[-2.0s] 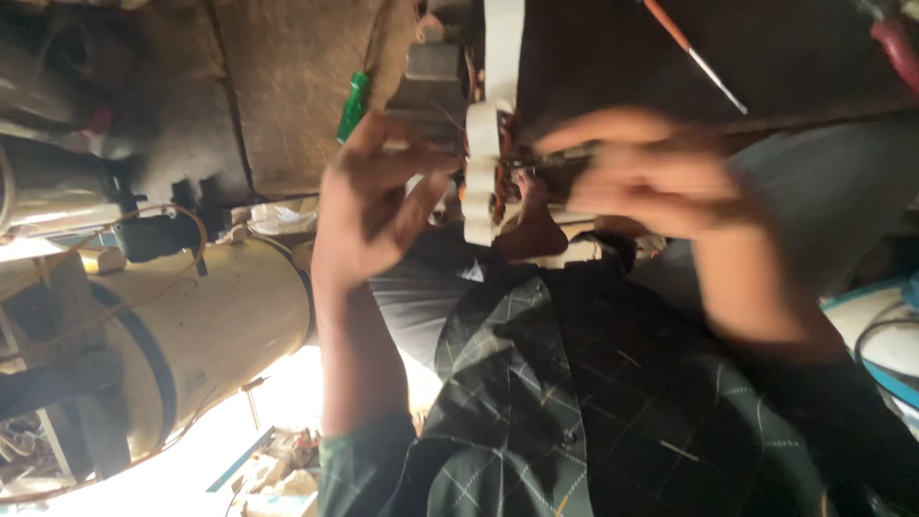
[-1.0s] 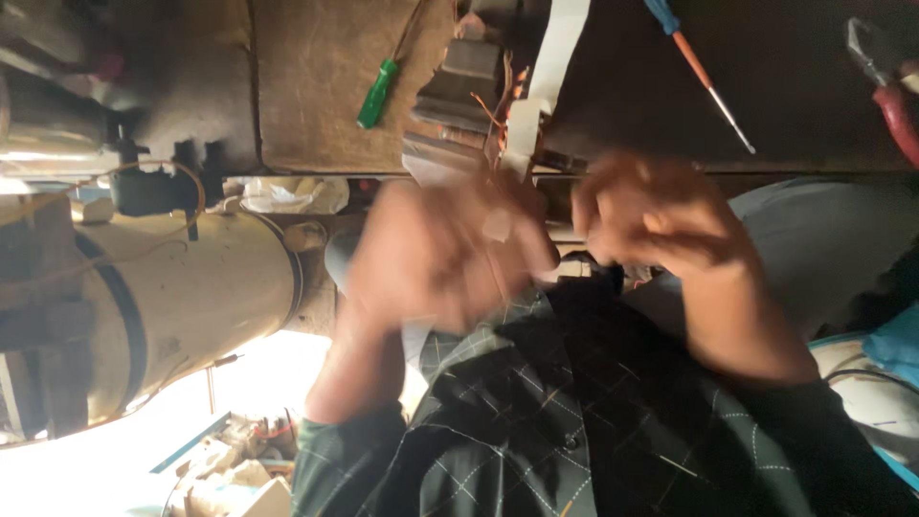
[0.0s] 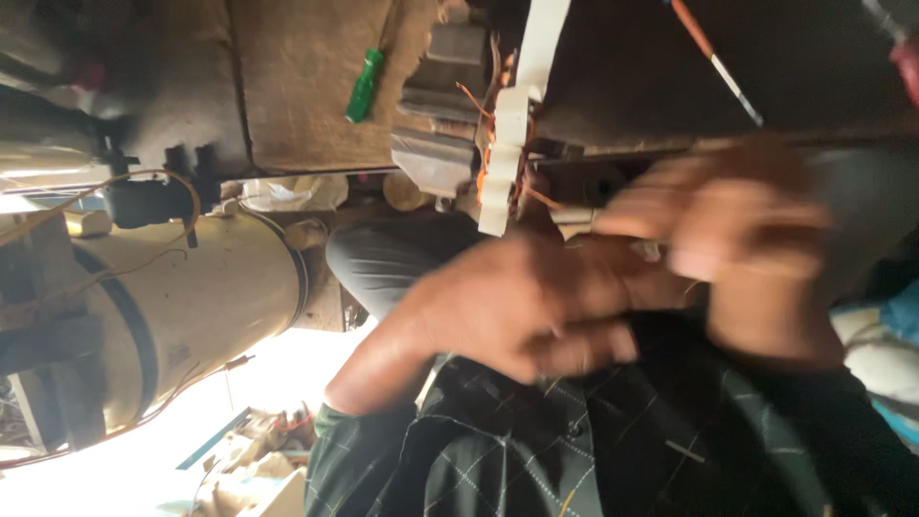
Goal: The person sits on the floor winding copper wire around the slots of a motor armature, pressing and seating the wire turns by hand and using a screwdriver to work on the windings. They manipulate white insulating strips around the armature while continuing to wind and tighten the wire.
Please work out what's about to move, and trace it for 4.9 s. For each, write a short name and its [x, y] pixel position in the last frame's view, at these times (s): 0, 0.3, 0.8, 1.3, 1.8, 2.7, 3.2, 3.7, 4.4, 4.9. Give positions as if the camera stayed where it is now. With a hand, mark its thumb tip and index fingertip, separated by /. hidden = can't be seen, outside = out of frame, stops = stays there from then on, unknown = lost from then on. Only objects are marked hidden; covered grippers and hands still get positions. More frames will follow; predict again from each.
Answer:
orange screwdriver with blue handle: [691, 26] [691, 26] [691, 26] [691, 26] [691, 26] [691, 26] [691, 26] [691, 26] [719, 95] [734, 131]
thin copper winding wire: [553, 203] hidden hidden hidden hidden [621, 241] [578, 192] hidden hidden hidden
left hand: [588, 336]/[620, 302] [449, 166]/[450, 153] [462, 159]/[461, 156] [484, 191]/[488, 176] [534, 246]/[527, 227] [532, 248]/[538, 208] [511, 223]/[507, 199] [475, 155]/[473, 146] [451, 176]/[438, 120] [438, 187]/[432, 134]
right hand: [712, 263]/[692, 267] [602, 203]/[589, 191] [575, 198]/[566, 197] [569, 202]/[565, 186] [647, 232]/[621, 208] [714, 280]/[686, 280] [726, 239]/[707, 245] [575, 186]/[568, 186] unknown

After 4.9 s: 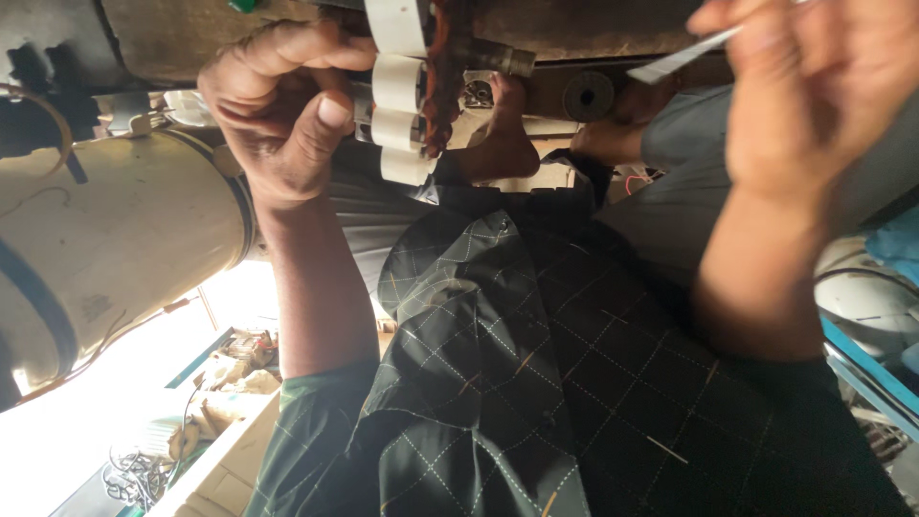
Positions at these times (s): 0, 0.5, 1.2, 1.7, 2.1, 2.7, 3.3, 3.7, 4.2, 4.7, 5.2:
orange screwdriver with blue handle: [747, 27] [717, 122] [673, 119] [644, 94] [619, 101] [556, 106] [668, 110] [584, 163] [567, 161] [446, 208] [547, 169]
left hand: [341, 112]/[323, 32] [355, 109]/[342, 60] [361, 116]/[353, 83] [361, 117]/[351, 91] [369, 110]/[362, 84] [404, 121]/[395, 94] [400, 122]/[386, 91] [389, 126]/[380, 109] [393, 135]/[382, 118] [369, 107]/[361, 88] [383, 107]/[369, 60]
right hand: [732, 45]/[718, 27] [580, 100]/[603, 81] [563, 116]/[580, 90] [536, 83]/[559, 71] [537, 59]/[574, 55] [668, 37]/outside [760, 60]/[812, 8] [623, 125]/[662, 113] [577, 130]/[616, 116] [598, 122]/[638, 89] [694, 83]/[742, 58]

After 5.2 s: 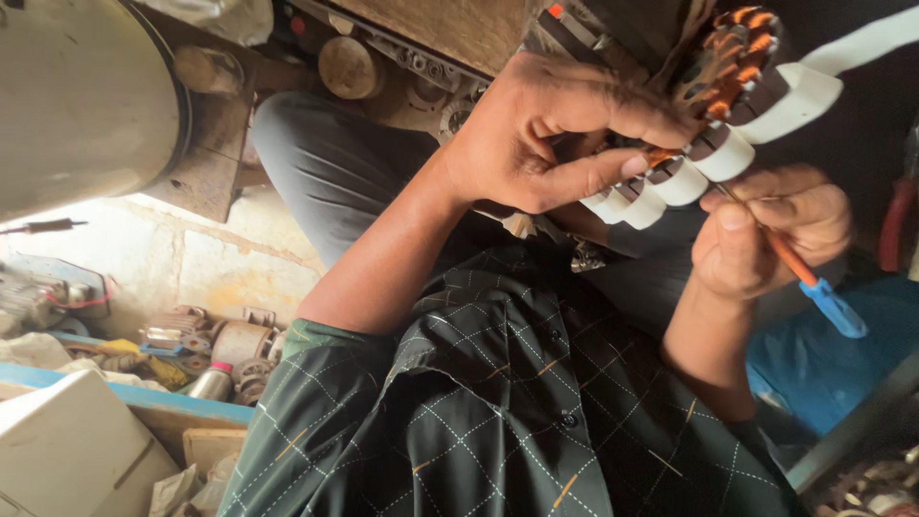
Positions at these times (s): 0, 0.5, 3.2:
orange screwdriver with blue handle: [787, 254] [832, 143] [730, 125]
left hand: [637, 158]/[674, 131] [582, 134]/[608, 113] [560, 67]/[583, 51]
right hand: [745, 215]/[771, 212] [770, 138]/[806, 135] unknown

